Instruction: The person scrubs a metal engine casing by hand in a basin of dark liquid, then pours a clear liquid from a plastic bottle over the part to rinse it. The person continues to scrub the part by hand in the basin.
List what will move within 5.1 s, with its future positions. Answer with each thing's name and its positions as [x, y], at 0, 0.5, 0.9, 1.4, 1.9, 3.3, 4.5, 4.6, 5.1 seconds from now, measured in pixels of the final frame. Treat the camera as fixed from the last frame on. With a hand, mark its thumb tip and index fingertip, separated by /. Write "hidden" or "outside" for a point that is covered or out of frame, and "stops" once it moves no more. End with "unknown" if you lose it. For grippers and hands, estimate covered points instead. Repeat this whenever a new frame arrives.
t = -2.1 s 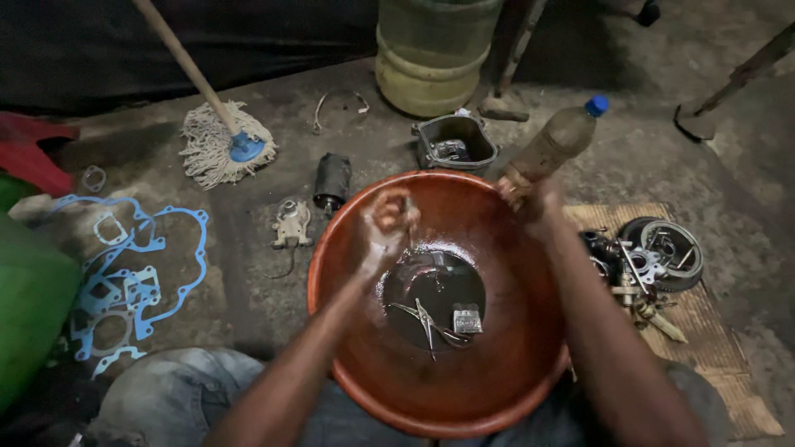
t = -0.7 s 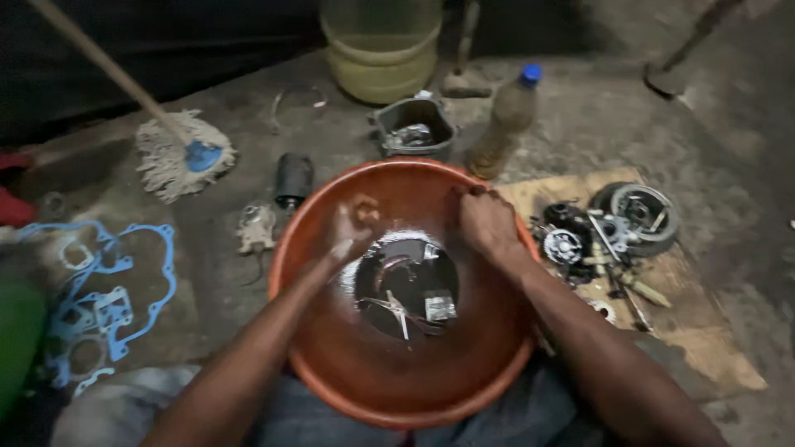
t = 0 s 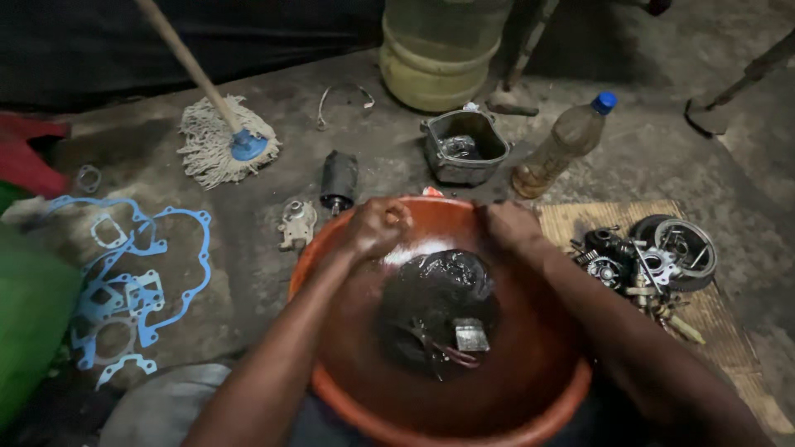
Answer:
grey metal engine casing: [465, 147] [461, 143] [430, 155] [413, 283] [367, 271] [375, 282] [398, 258] [400, 260] [412, 278]
left hand: [406, 227]/[408, 222] [381, 227]/[383, 224] [379, 203]/[363, 180] [385, 232]/[381, 220] [357, 209]/[343, 231] [358, 223]/[365, 231] [374, 219]/[371, 235] [380, 216]/[378, 231] [368, 210]/[388, 215]
right hand: [489, 222]/[490, 219] [474, 176]/[473, 151] [469, 174]/[457, 158] [438, 238]/[433, 231] [431, 310]/[418, 297] [426, 278]/[434, 272] [456, 274]/[450, 266] [452, 280]/[443, 269] [472, 225]/[437, 206]

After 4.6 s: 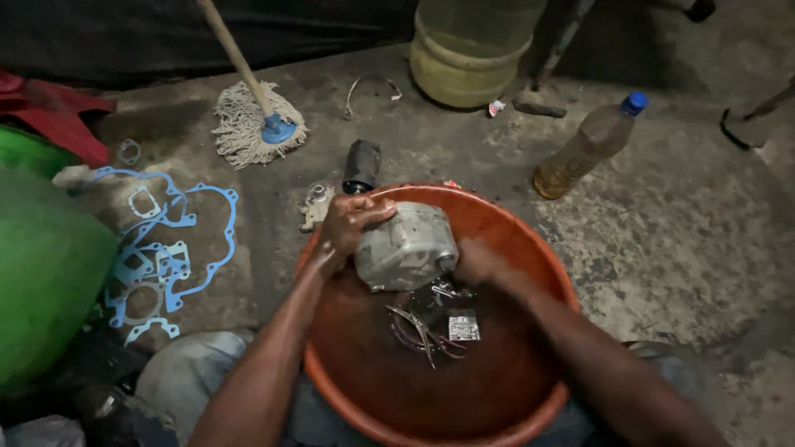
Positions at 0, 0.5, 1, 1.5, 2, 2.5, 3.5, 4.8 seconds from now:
grey metal engine casing: [405, 246] [416, 264] [415, 267] [406, 292] [402, 281] [404, 285] [423, 335] [423, 335]
dark scrubbing rag: hidden hidden hidden hidden [474, 234] [458, 231] [421, 225] [455, 235]
left hand: [390, 205]/[388, 219] [379, 198]/[398, 205] [432, 274]/[421, 253] [430, 248]/[423, 243] [402, 218]/[403, 222] [387, 243]/[387, 250] [400, 248]/[415, 239] [415, 246]/[404, 256]
right hand: [457, 274]/[449, 263] [477, 218]/[445, 197] [485, 214]/[465, 200] [444, 238]/[439, 228] [463, 232]/[472, 236] [445, 254]/[438, 250] [420, 242]/[410, 234] [455, 243]/[462, 244]

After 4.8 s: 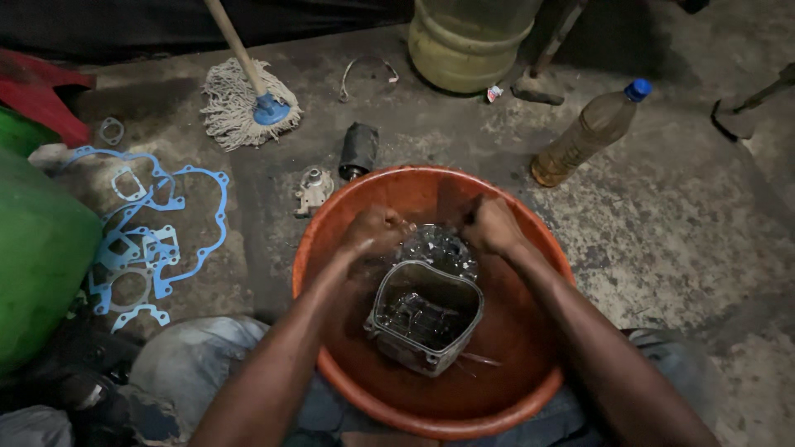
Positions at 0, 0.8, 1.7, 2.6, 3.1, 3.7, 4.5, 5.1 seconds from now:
grey metal engine casing: [424, 315] [384, 252] [408, 252] [409, 254] [405, 250] [410, 252] [404, 251] [401, 251]
dark scrubbing rag: [457, 219] [449, 251] [460, 245] [401, 262] [397, 262] [404, 254] stops
left hand: [417, 229]/[405, 238] [379, 216]/[368, 189] [402, 205]/[392, 199] [410, 211]/[409, 205] [405, 214]/[408, 210] [401, 211]/[402, 207] [404, 209]/[403, 209] [397, 208]/[398, 205]
right hand: [457, 227]/[464, 228] [463, 270]/[468, 260] [464, 256]/[470, 241] [396, 262]/[398, 254] [402, 266]/[407, 254] [402, 260]/[411, 253] [401, 264]/[409, 252] [403, 257]/[414, 235]

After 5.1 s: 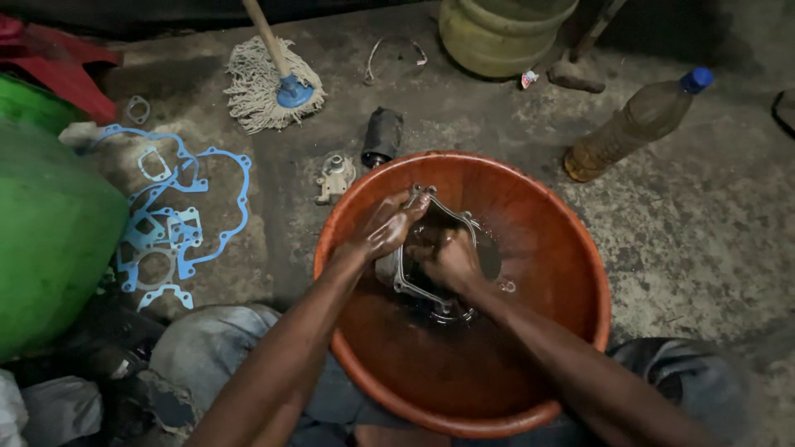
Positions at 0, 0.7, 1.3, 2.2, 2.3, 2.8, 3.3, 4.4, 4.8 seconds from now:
grey metal engine casing: [425, 248] [424, 237] [437, 238] [438, 235] [440, 236] [440, 239] [442, 246] [446, 248] [443, 253]
dark scrubbing rag: [422, 250] [496, 232] [427, 250] hidden hidden hidden [492, 228] [442, 273] [469, 259]
left hand: [423, 202]/[423, 199] [406, 196]/[406, 196] [433, 206]/[429, 194] [434, 203]/[427, 185] [436, 206]/[434, 193] [447, 208]/[436, 190] [454, 222]/[440, 180] [403, 249]/[409, 237] [432, 237]/[451, 208]
right hand: [426, 253]/[438, 231] [508, 234]/[509, 225] [428, 257]/[433, 259] [449, 252]/[450, 253] [447, 252]/[446, 251] [436, 261]/[438, 250] [504, 242]/[501, 224] [444, 290]/[442, 275] [475, 270]/[482, 264]

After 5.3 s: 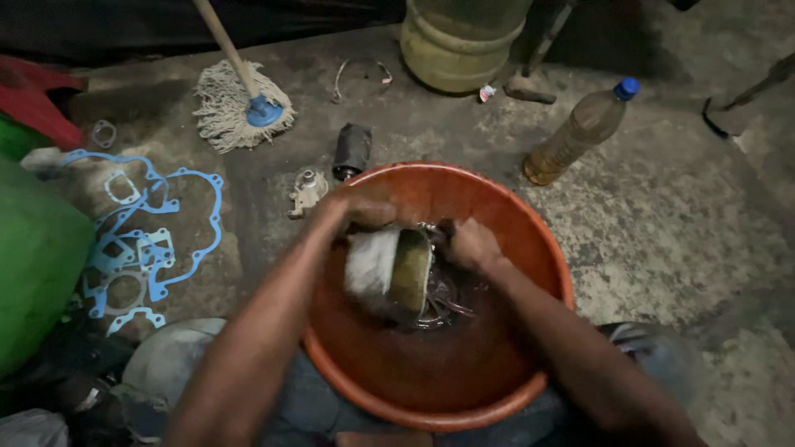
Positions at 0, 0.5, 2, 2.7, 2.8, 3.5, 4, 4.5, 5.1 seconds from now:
dark scrubbing rag: [443, 236] [412, 288] [423, 263] [419, 276] [426, 263] [421, 282] [411, 277] [444, 262] [461, 248]
left hand: [412, 228]/[412, 217] [422, 237]/[411, 202] [421, 238]/[422, 216] [421, 238]/[420, 220] [420, 235]/[420, 218] [420, 248]/[422, 235] [417, 239]/[416, 218] [424, 238]/[410, 199] [399, 227]/[385, 231]
right hand: [443, 234]/[459, 230] [435, 292]/[429, 277] [434, 288]/[430, 279] [439, 269]/[442, 269] [440, 277]/[442, 274] [438, 282]/[438, 278] [419, 285]/[418, 274] [442, 269]/[452, 259] [465, 247]/[478, 249]

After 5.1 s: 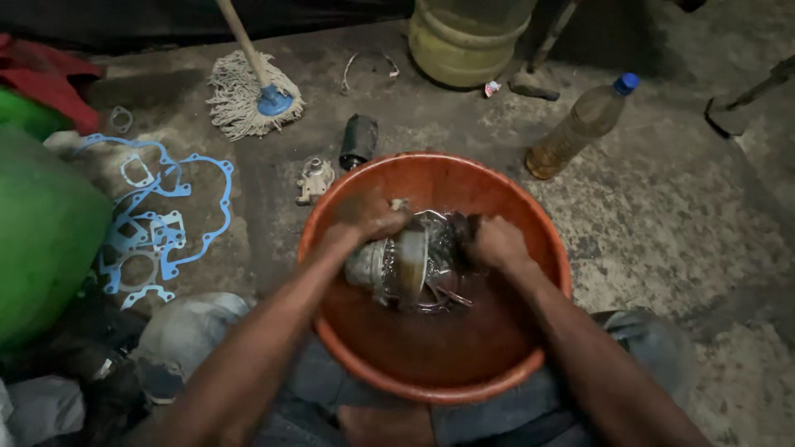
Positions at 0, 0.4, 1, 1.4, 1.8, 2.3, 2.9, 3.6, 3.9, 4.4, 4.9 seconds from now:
dark scrubbing rag: [462, 236] [415, 264] [418, 270] [425, 250] [414, 273] [421, 251] [423, 246] [418, 255] [415, 258] [414, 271] [449, 235]
left hand: [401, 214]/[387, 219] [424, 208]/[418, 210] [427, 207]/[419, 209] [427, 210]/[419, 214] [426, 212]/[420, 217] [419, 214]/[415, 216] [419, 219]/[417, 214] [425, 207]/[420, 212] [417, 206]/[411, 204] [413, 207]/[404, 209] [404, 208]/[396, 208]
right hand: [465, 235]/[479, 237] [431, 264]/[432, 262] [433, 276]/[428, 273] [425, 256]/[433, 254] [417, 268]/[422, 264] [433, 265]/[432, 260] [432, 258]/[431, 254] [426, 275]/[424, 259] [422, 275]/[419, 261] [432, 280]/[430, 271] [456, 242]/[461, 233]

